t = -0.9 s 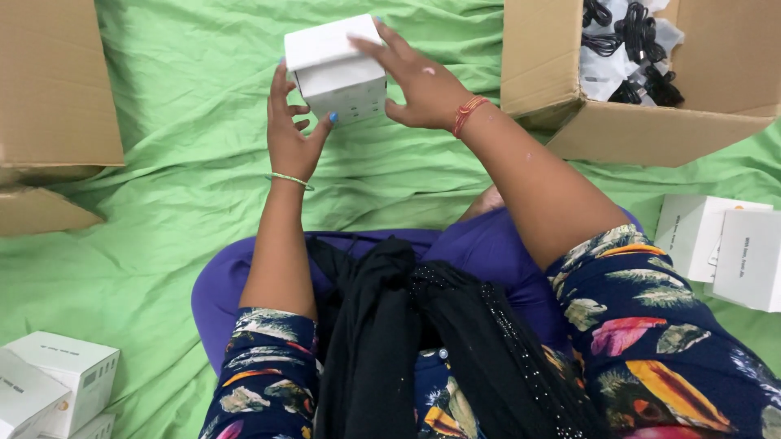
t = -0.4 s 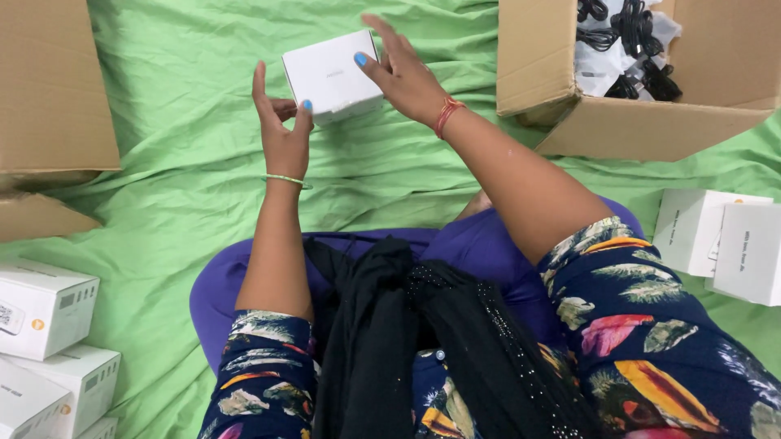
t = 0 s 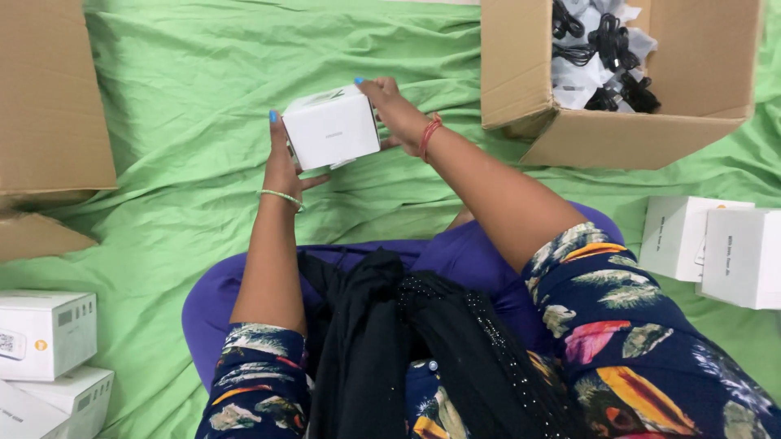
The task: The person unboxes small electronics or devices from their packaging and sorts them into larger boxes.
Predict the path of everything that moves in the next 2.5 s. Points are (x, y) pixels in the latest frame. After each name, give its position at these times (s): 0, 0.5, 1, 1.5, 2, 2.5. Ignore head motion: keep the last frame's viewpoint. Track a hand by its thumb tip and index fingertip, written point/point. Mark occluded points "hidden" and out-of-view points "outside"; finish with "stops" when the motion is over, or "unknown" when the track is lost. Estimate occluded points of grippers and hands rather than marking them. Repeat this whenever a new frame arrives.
white product box with QR device picture: (331, 127) (346, 61) outside outside outside hidden
left hand: (270, 118)/(297, 119) (314, 98)/(287, 69) outside (777, 170)/(754, 149) (355, 99)/(340, 69) (92, 362)/(67, 374)
right hand: (358, 83)/(365, 86) (376, 50)/(380, 14) outside outside (370, 150)/(353, 93) (177, 311)/(152, 288)

